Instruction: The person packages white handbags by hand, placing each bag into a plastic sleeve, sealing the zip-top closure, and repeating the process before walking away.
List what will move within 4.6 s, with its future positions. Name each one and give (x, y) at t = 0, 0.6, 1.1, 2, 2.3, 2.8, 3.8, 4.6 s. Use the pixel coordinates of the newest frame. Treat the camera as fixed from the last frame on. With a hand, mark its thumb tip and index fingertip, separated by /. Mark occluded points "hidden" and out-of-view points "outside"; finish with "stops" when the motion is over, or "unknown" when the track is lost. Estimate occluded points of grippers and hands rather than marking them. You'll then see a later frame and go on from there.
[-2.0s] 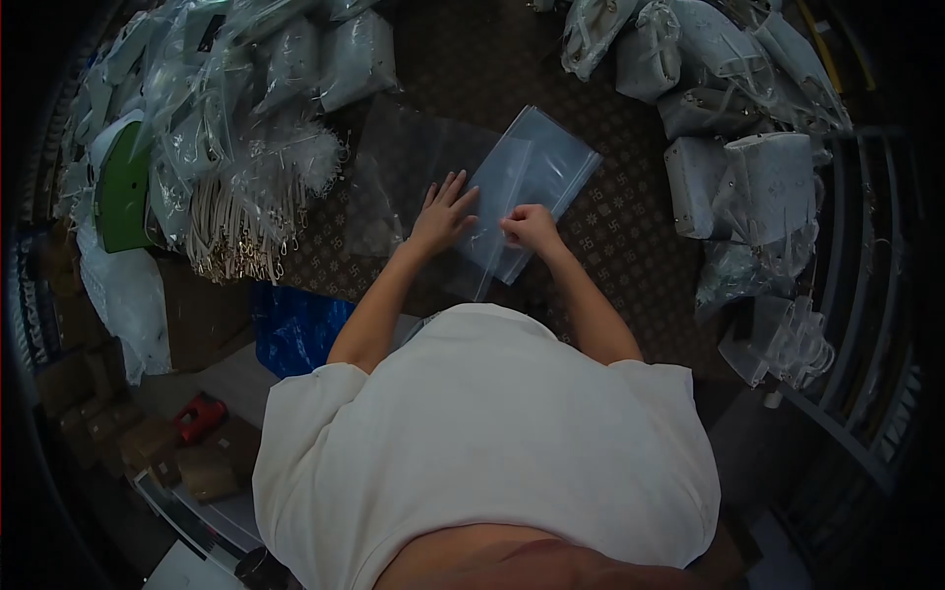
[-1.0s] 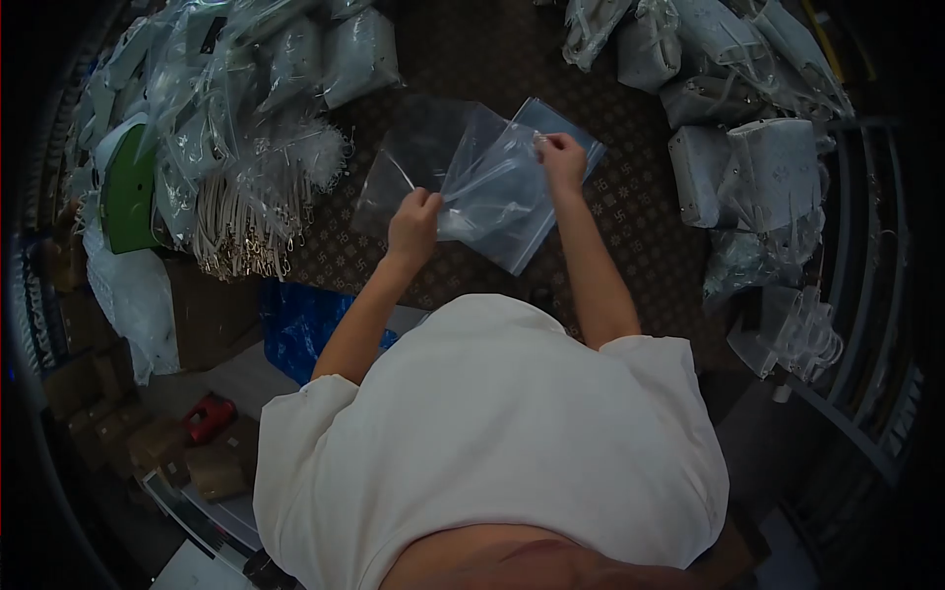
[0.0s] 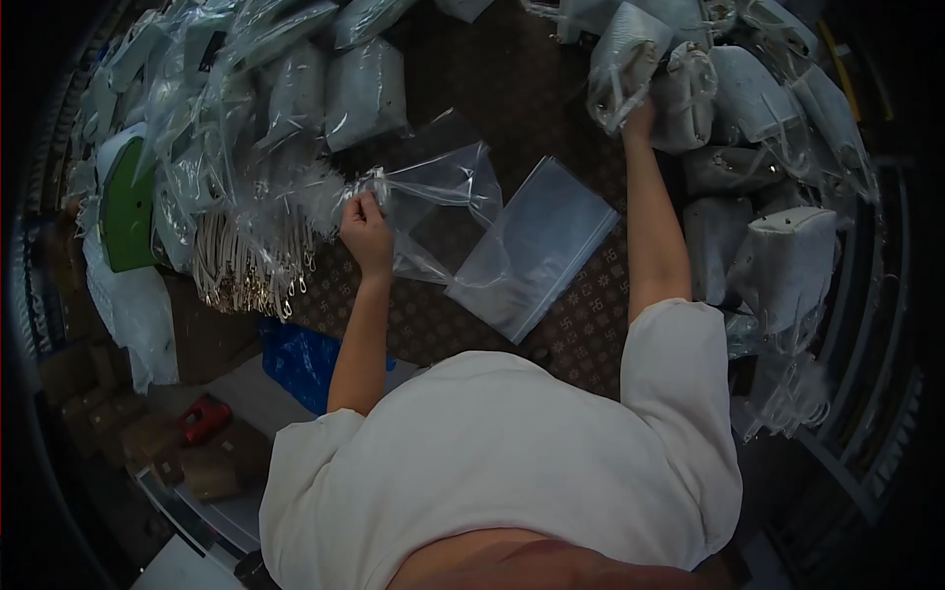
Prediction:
clear zip-top plastic sleeve: (428, 199) (439, 207) (414, 197) (422, 226) (428, 242) (424, 251) (457, 309) (440, 341)
white handbag: (626, 62) (537, 314) (495, 257) (450, 267) (455, 290) (456, 292) (452, 332) (430, 357)
left hand: (365, 193)/(376, 199) (399, 167)/(398, 171) (410, 265)/(408, 260) (414, 313)/(410, 309) (413, 316)/(407, 310) (417, 288)/(416, 274) (391, 360)/(388, 351) (322, 339)/(324, 328)
right hand: (622, 85)/(627, 82) (588, 326)/(576, 322) (527, 273)/(517, 268) (472, 324)/(469, 316) (559, 275)/(555, 273) (487, 295)/(488, 280) (549, 329)/(553, 330) (573, 279)/(571, 269)

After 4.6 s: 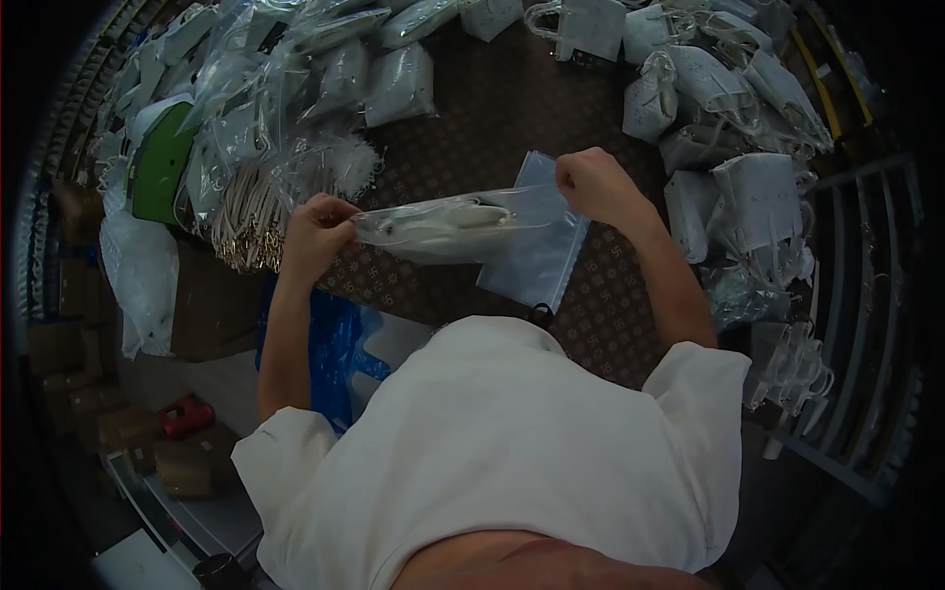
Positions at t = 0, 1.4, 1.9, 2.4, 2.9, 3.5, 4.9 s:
clear zip-top plastic sleeve: (455, 229) (461, 210) (470, 209) (482, 221) (473, 208) (459, 221) (445, 212)
white handbag: (447, 230) (461, 216) (477, 216) (485, 225) (468, 212) (463, 226) (441, 222)
left hand: (351, 219)/(354, 211) (329, 196)/(339, 180) (461, 181)/(471, 143) (531, 186)/(536, 180) (411, 195)/(413, 186) (523, 179)/(528, 172) (390, 190)/(394, 179)
right hand: (566, 185)/(564, 178) (586, 176)/(586, 171) (553, 188)/(553, 185) (560, 186)/(558, 182) (553, 172)/(553, 172) (550, 176)/(550, 175) (551, 161)/(547, 159)

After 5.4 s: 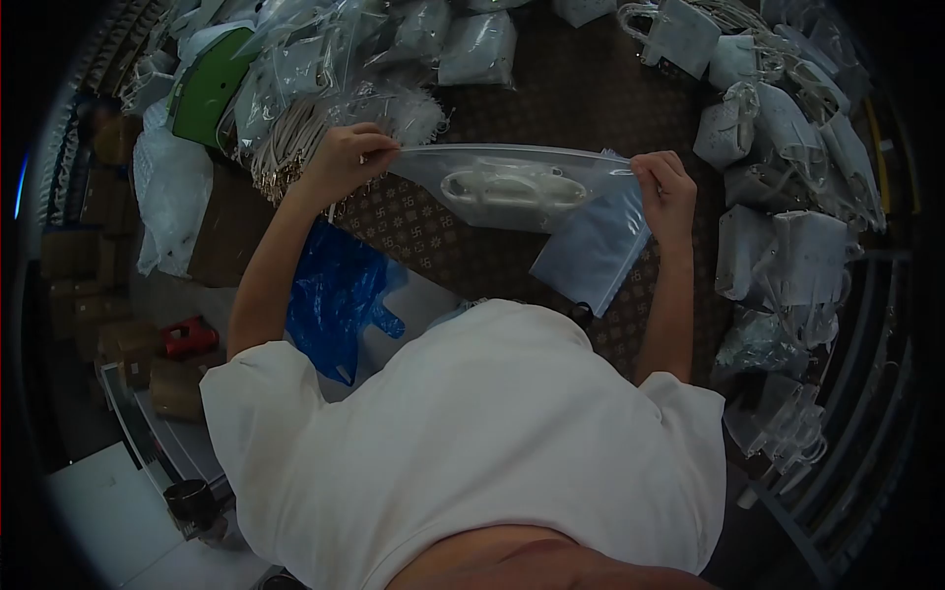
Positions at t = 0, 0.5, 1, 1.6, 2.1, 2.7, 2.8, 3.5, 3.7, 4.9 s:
clear zip-top plastic sleeve: (514, 183) (513, 176) (536, 187) outside outside outside outside outside outside hidden
white handbag: (514, 193) (513, 186) (532, 194) outside outside outside outside outside outside hidden
stack of folded plastic sleeves: (594, 243) (594, 243) (594, 243) (609, 233) (612, 236) (500, 132) (503, 146) stops
clear zip-top plastic sleeve: hidden hidden hidden hidden hidden (568, 138) (550, 169) (566, 193) (565, 189) (579, 174)
left hand: (392, 153)/(395, 148) (387, 156)/(391, 141) (483, 185)/(486, 170) (388, 13)/(390, 22) (607, 249)/(604, 240) (573, 193)/(577, 186) (567, 228)/(571, 220) (579, 247)/(578, 237) (569, 237)/(567, 236) (539, 100)/(536, 110)
right hand: (640, 163)/(637, 163) (643, 155)/(641, 157) (656, 196)/(652, 189) (622, 259)/(632, 253) (656, 277)/(658, 274) (615, 186)/(599, 181) (597, 201)/(590, 200) (576, 231)/(575, 241) (568, 229)/(568, 239) (744, 298)/(739, 291)

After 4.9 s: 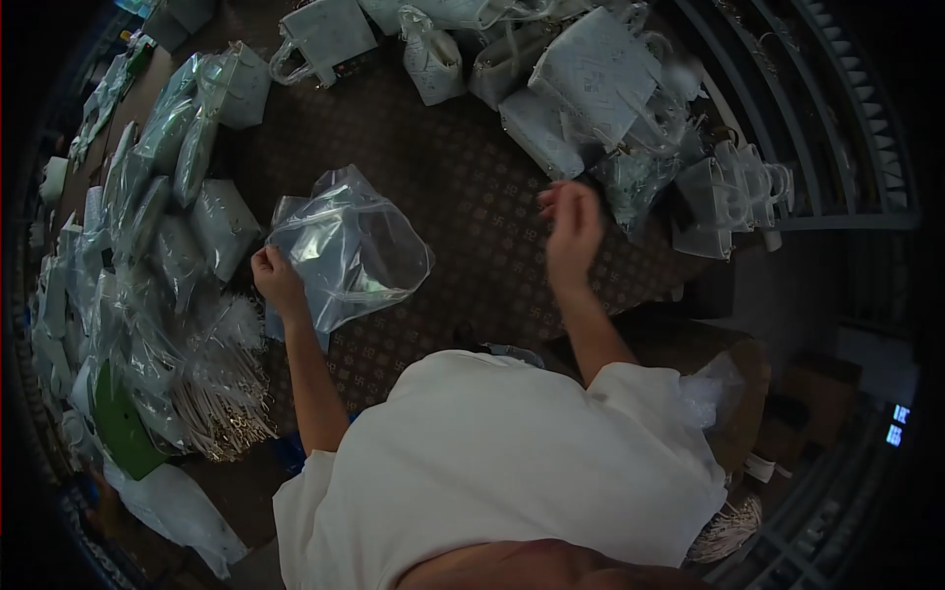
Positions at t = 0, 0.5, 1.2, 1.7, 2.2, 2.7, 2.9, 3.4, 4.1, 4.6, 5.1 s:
clear zip-top plastic sleeve: (354, 251) (368, 278) (308, 241) (323, 259) (337, 224) (391, 336) (394, 339) (411, 333) (405, 332) (379, 354) (386, 268)
white handbag: (594, 74) (592, 68) (394, 297) (386, 246) (372, 206) (406, 358) (413, 353) (414, 343) (414, 347) (346, 364) (386, 289)
left hand: (271, 244)/(279, 250) (308, 266)/(311, 271) (332, 235)/(329, 232) (355, 305)/(351, 304) (396, 293)/(399, 294) (371, 376)/(370, 361) (369, 377)/(370, 365) (371, 319)/(370, 316) (358, 374)/(351, 366) (274, 389)/(273, 375) (304, 343)/(276, 318)
right hand: (563, 197)/(553, 195) (617, 102)/(596, 97) (453, 298)/(440, 291) (421, 284)/(413, 276) (406, 276)/(401, 258) (451, 327)/(433, 326) (446, 266)/(420, 261) (433, 288)/(405, 286) (488, 295)/(482, 283) (490, 283)/(476, 277) (480, 239)/(471, 234)

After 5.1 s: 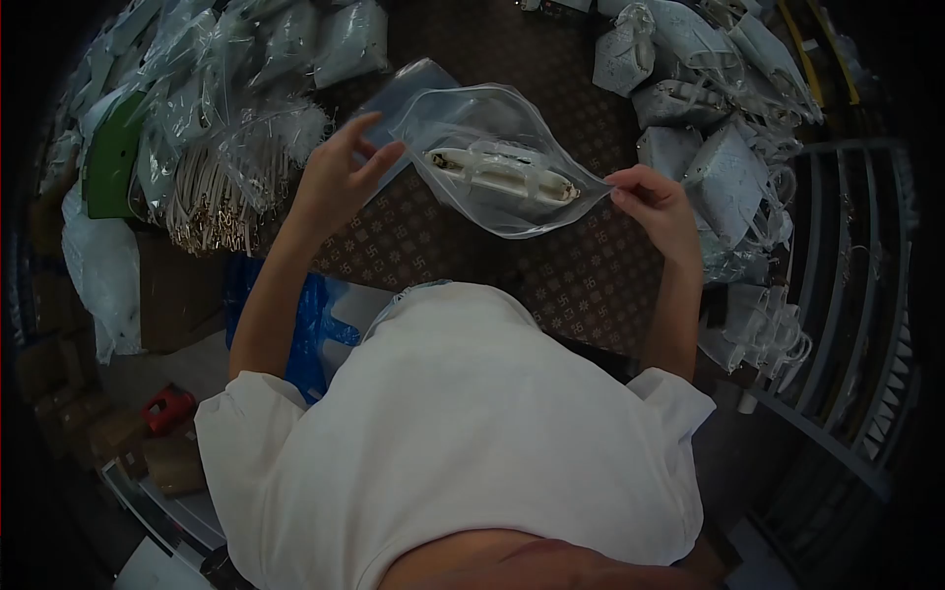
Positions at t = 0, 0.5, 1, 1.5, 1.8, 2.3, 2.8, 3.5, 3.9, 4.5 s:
stack of folded plastic sleeves: (391, 115) (391, 115) (391, 115) (391, 115) (391, 115) (391, 115) (391, 115) (391, 115) (409, 109) (401, 127)
clear zip-top plastic sleeve: (499, 165) (499, 164) (525, 165) (529, 167) (526, 158) (515, 143) (566, 157) outside outside outside
white handbag: (499, 177) (504, 172) (549, 186) (538, 181) (532, 174) (506, 169) (561, 174) outside outside outside
left hand: (398, 161)/(386, 123) (356, 136)/(369, 112) (598, 169)/(599, 159) (622, 162)/(620, 156) (564, 135)/(570, 129) (301, 102)/(303, 96) (511, 141)/(514, 119) (363, 18)/(364, 21) (404, 122)/(388, 98) (397, 145)/(386, 135)
right hand: (614, 195)/(608, 186) (623, 176)/(624, 175) (629, 176)/(629, 171) (628, 165)/(631, 161) (629, 158)/(632, 156) (668, 158)/(668, 158) (682, 169)/(682, 159) (547, 164)/(543, 159) (469, 52)/(498, 37) (386, 33)/(390, 7)

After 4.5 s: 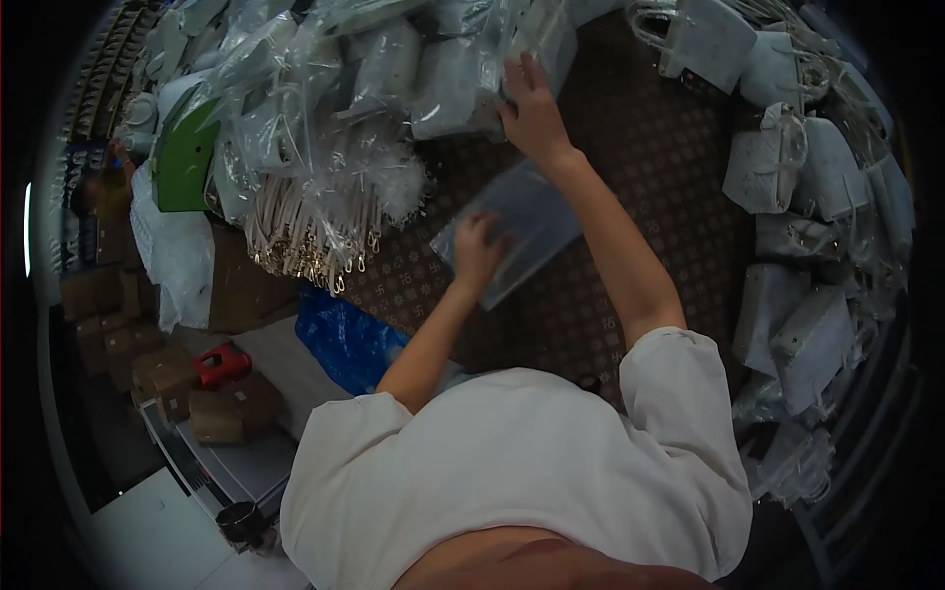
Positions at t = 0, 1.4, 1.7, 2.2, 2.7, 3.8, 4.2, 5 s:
stack of folded plastic sleeves: (512, 232) (583, 280) (548, 290) (508, 252) (525, 277) stops
white handbag: (517, 41) (539, 49) stops
clear zip-top plastic sleeve: hidden (588, 267) (558, 283) (569, 292) (587, 287) (611, 340) (620, 341) (616, 317)
white handbag: (814, 348) (814, 348) (814, 348) (814, 348) (814, 348) (814, 348) (814, 349) (634, 378)
left hand: (504, 233)/(493, 219) (483, 226)/(498, 222) (523, 269)/(516, 244) (491, 241)/(489, 215) (600, 320)/(599, 318) (581, 237)/(580, 247) (623, 294)/(615, 290) (630, 341)/(636, 326)
right hand: (505, 103)/(512, 68) (633, 298)/(620, 290) (610, 303)/(611, 310) (615, 325)/(612, 332) (610, 326)/(607, 333) (649, 418)/(657, 410) (799, 380)/(794, 365) (644, 406)/(632, 398)

